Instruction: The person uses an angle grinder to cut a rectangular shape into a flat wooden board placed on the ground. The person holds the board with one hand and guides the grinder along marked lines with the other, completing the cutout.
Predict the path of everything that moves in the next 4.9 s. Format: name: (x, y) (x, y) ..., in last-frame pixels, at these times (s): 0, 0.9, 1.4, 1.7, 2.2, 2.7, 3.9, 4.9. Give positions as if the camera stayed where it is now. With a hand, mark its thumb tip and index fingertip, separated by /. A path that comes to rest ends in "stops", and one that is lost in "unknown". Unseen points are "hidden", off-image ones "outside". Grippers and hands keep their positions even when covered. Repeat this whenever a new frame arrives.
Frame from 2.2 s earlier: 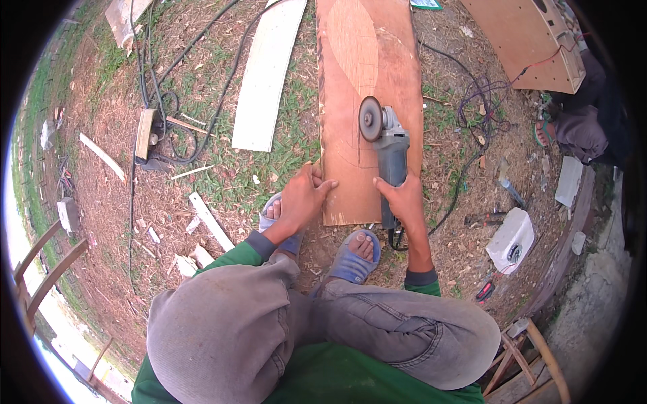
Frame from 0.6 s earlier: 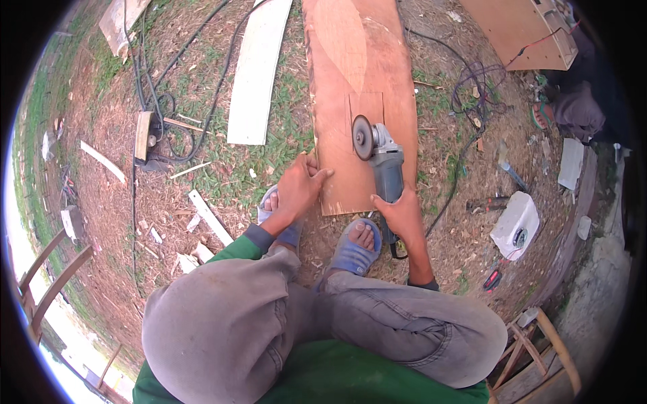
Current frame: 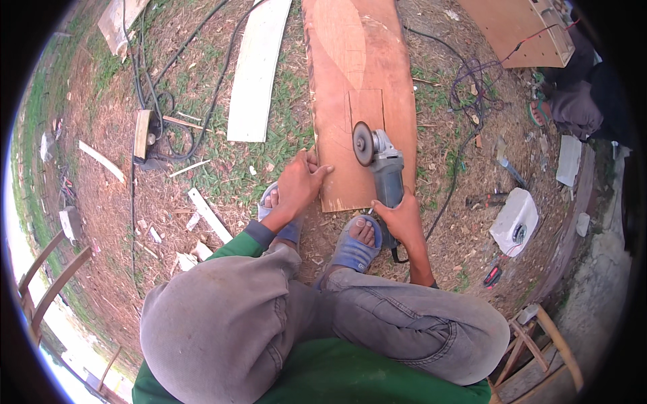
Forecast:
gray angle grinder: (386, 176) (385, 163) (385, 146) (383, 132) (383, 141) (384, 147) (384, 158) (386, 172)
right hand: (374, 202)/(391, 193) (373, 188)/(389, 180) (373, 171)/(389, 165) (369, 159)/(388, 155) (371, 168)/(390, 162) (372, 174)/(391, 167) (372, 183)/(390, 175) (373, 200)/(393, 191)

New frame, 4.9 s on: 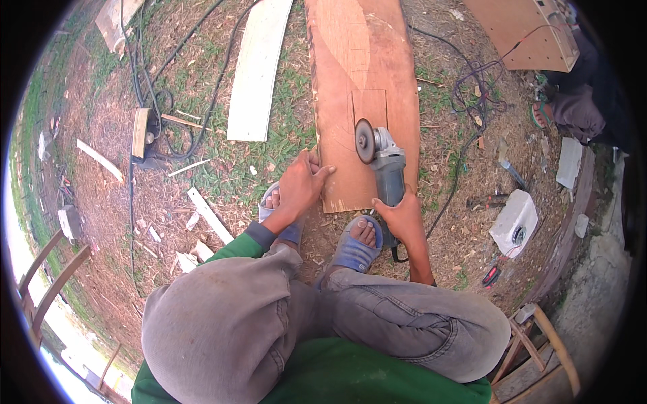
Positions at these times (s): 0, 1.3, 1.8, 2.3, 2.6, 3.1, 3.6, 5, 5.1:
gray angle grinder: (388, 173) (384, 134) (383, 141) (384, 146) (386, 155) (386, 162) (385, 167) (385, 142) (385, 143)
right hand: (374, 201)/(394, 191) (373, 163)/(393, 157) (370, 169)/(393, 161) (370, 174)/(392, 169) (371, 182)/(392, 177) (371, 191)/(394, 183) (372, 195)/(394, 187) (371, 170)/(393, 165) (371, 170)/(393, 166)

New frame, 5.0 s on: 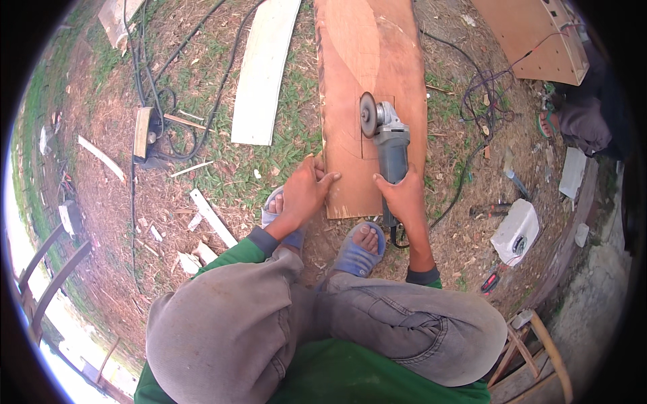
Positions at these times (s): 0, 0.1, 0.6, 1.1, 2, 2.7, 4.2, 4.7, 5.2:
gray angle grinder: (391, 148) (391, 149) (390, 146) (390, 145) (391, 178) (411, 198) (404, 183) stops
reddish plywood board: (371, 71) (370, 72) (370, 73) (371, 73) (372, 73) (368, 74) (316, 114) stops
left hand: (336, 176)/(319, 170) (336, 176)/(319, 170) (337, 176)/(319, 171) (337, 176)/(319, 171) (335, 176)/(319, 170) (337, 160)/(324, 158) (304, 118)/(296, 89) stops
right hand: (376, 176)/(398, 172) (376, 176)/(398, 173) (375, 175)/(399, 173) (375, 174)/(399, 173) (376, 205)/(396, 200) (390, 215)/(399, 206) (386, 202)/(399, 196) stops

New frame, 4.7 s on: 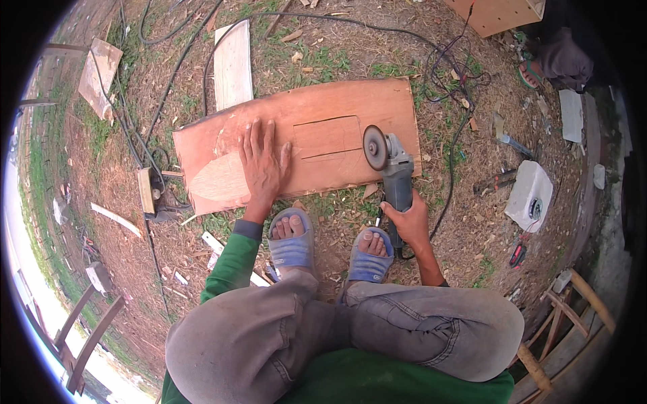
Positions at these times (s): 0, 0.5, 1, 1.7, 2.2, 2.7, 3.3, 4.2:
gray angle grinder: (397, 179) (397, 178) (398, 175) (399, 166) (399, 165) (399, 160) (398, 156) (399, 151)
right hand: (383, 204)/(396, 195) (383, 204)/(397, 194) (385, 202)/(398, 192) (387, 195)/(399, 183) (387, 193)/(401, 181) (388, 189)/(400, 180) (388, 186)/(400, 175) (389, 182)/(402, 172)

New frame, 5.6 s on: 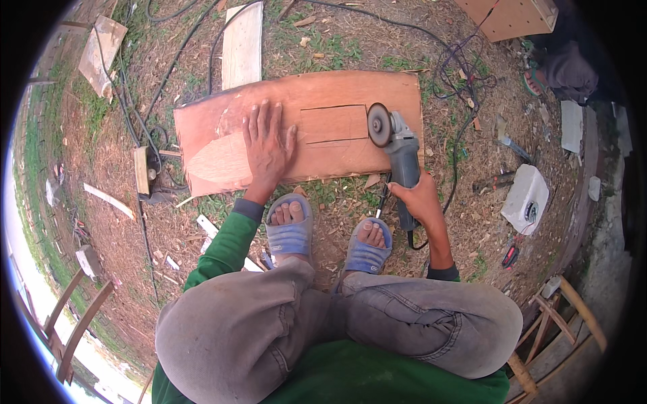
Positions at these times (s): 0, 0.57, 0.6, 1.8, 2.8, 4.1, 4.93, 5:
gray angle grinder: (403, 157) (403, 161) (403, 160) (401, 149) (402, 153) (399, 148) (412, 165) (413, 168)

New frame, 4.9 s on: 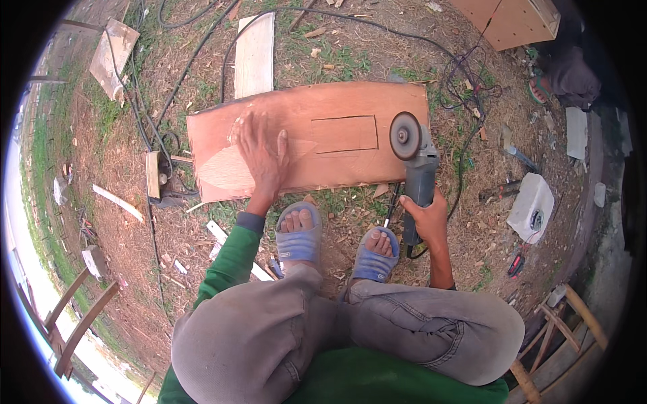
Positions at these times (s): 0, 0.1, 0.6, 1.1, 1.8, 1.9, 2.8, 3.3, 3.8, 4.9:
gray angle grinder: (420, 175) (420, 178) (413, 180) (404, 183) (383, 187) (382, 188) (383, 187) (384, 184) (383, 178) (382, 165)
reddish plywood board: (308, 138) (309, 139) (309, 137) (331, 140) stops
left hand: (280, 133)/(256, 114) (252, 132)/(223, 124) (217, 126)/(191, 131) (246, 133)/(215, 126) (294, 125)/(275, 102) (294, 125)/(275, 102) unknown
right hand: (402, 198)/(413, 189) (404, 200)/(414, 192) (397, 204)/(407, 192) (389, 208)/(402, 197) (368, 212)/(380, 206) (368, 212)/(380, 205) (368, 211)/(379, 204) (371, 209)/(384, 202) (371, 204)/(385, 196) (370, 192)/(384, 184)

